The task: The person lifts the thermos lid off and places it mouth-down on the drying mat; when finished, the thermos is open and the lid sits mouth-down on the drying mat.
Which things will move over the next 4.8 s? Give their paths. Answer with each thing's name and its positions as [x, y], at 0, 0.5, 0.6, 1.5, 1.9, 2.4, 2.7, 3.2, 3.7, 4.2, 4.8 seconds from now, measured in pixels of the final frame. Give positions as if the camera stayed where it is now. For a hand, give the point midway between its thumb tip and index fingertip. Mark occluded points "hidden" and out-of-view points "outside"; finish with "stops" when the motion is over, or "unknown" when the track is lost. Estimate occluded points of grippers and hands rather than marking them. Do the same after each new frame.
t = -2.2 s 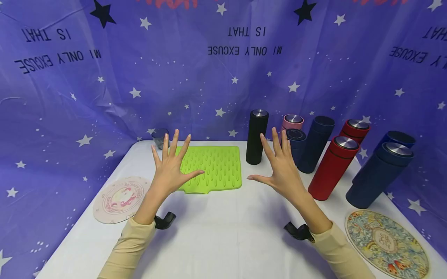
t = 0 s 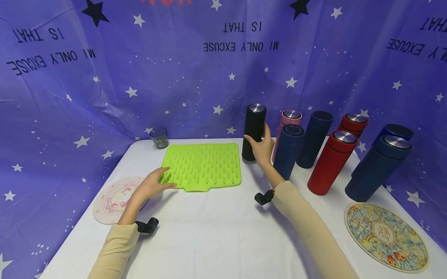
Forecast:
black thermos body: [253, 137] [243, 150] [243, 155] [248, 174] [256, 174] [254, 176] [252, 175] [254, 165] stops
black thermos lid with silver top: [256, 110] [243, 120] [242, 123] [219, 171] [220, 169] [218, 170] [216, 170] [217, 157] [220, 161] stops
left hand: [170, 176] [187, 158] [192, 153] [223, 173] [221, 174] [219, 175] [218, 174] [216, 153] [220, 163] stops
right hand: [253, 128] [243, 139] [243, 144] [241, 174] [250, 176] [247, 179] [246, 179] [243, 167] stops

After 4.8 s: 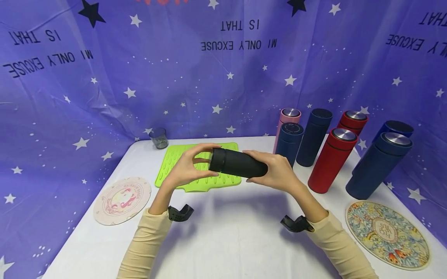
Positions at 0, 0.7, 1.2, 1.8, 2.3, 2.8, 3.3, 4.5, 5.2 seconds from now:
black thermos body: [253, 167] [254, 165] [255, 165] [256, 165] [253, 161] [248, 159] [244, 158] [244, 149] [248, 142]
black thermos lid with silver top: [218, 160] [219, 159] [220, 160] [220, 159] [216, 155] [202, 149] [182, 146] [174, 149] [174, 151]
left hand: [217, 161] [219, 159] [218, 160] [219, 161] [214, 154] [200, 147] [181, 145] [173, 147] [172, 151]
right hand: [244, 168] [247, 166] [248, 167] [248, 167] [249, 162] [245, 161] [240, 156] [243, 143] [247, 137]

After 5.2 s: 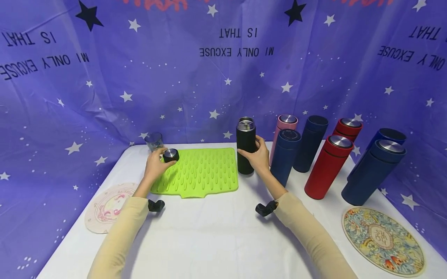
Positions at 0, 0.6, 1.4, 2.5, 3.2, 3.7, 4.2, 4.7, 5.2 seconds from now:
black thermos body: [246, 147] [247, 140] stops
blue thermos body: [283, 161] [283, 161] [283, 161] [283, 161] [283, 161] [282, 163] [281, 164] [271, 167] [262, 176]
blue thermos lid with dark top: [289, 138] [289, 138] [289, 138] [289, 138] [289, 138] [289, 137] [287, 135] [258, 138] [238, 159]
left hand: [169, 156] [170, 180] [170, 183] [170, 184] [170, 184] [171, 185] [175, 173] [212, 156] [229, 163]
right hand: [245, 142] [247, 134] [244, 133] [260, 161] [294, 160] [285, 154] [283, 151] [263, 155] [250, 172]

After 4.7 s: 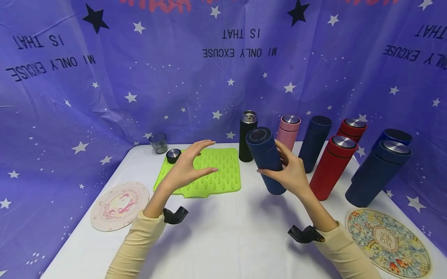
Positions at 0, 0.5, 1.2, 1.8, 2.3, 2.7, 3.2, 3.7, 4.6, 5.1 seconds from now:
blue thermos body: [270, 167] [262, 175] [257, 181] [260, 176] [261, 179] [265, 174] [263, 179] [267, 175] stops
blue thermos lid with dark top: [260, 139] [240, 159] [227, 175] [224, 168] [226, 173] [227, 169] [228, 172] [229, 169] stops
left hand: [214, 156] [231, 163] [230, 178] [227, 169] [229, 175] [227, 167] [229, 174] [229, 168] stops
right hand: [265, 156] [251, 172] [246, 181] [244, 177] [246, 179] [246, 176] [248, 179] [248, 177] stops

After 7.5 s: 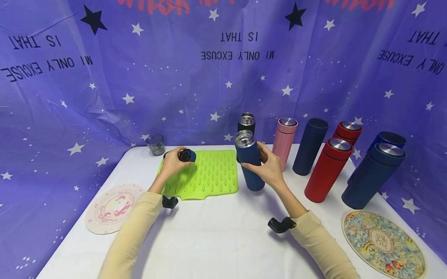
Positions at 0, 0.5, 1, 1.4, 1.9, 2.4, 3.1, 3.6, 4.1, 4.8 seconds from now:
blue thermos body: [250, 162] [251, 156] [247, 152] stops
left hand: [188, 156] [189, 155] [190, 156] [190, 157] [189, 158] [188, 165] [176, 182] [176, 186] [176, 186] [181, 181]
right hand: [249, 153] [252, 149] [250, 143] [250, 142] [249, 144] [257, 150] [281, 146] [289, 140] [284, 142] [284, 143]

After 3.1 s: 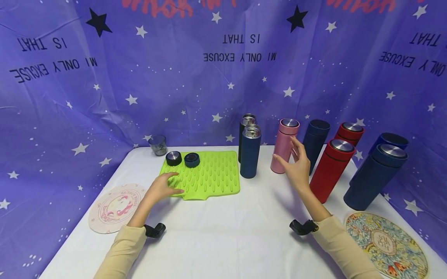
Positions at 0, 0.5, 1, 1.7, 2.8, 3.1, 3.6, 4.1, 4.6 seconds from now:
pink thermos: [284, 146] [284, 146] [284, 145] [284, 147] [252, 165] [244, 175] [242, 183] [241, 186] [239, 180]
left hand: [179, 182] [178, 186] [178, 186] [183, 181] [224, 165] [227, 173] [227, 184] [224, 187] [221, 175]
right hand: [283, 147] [291, 141] [286, 143] [285, 144] [253, 170] [248, 179] [244, 187] [243, 190] [241, 185]

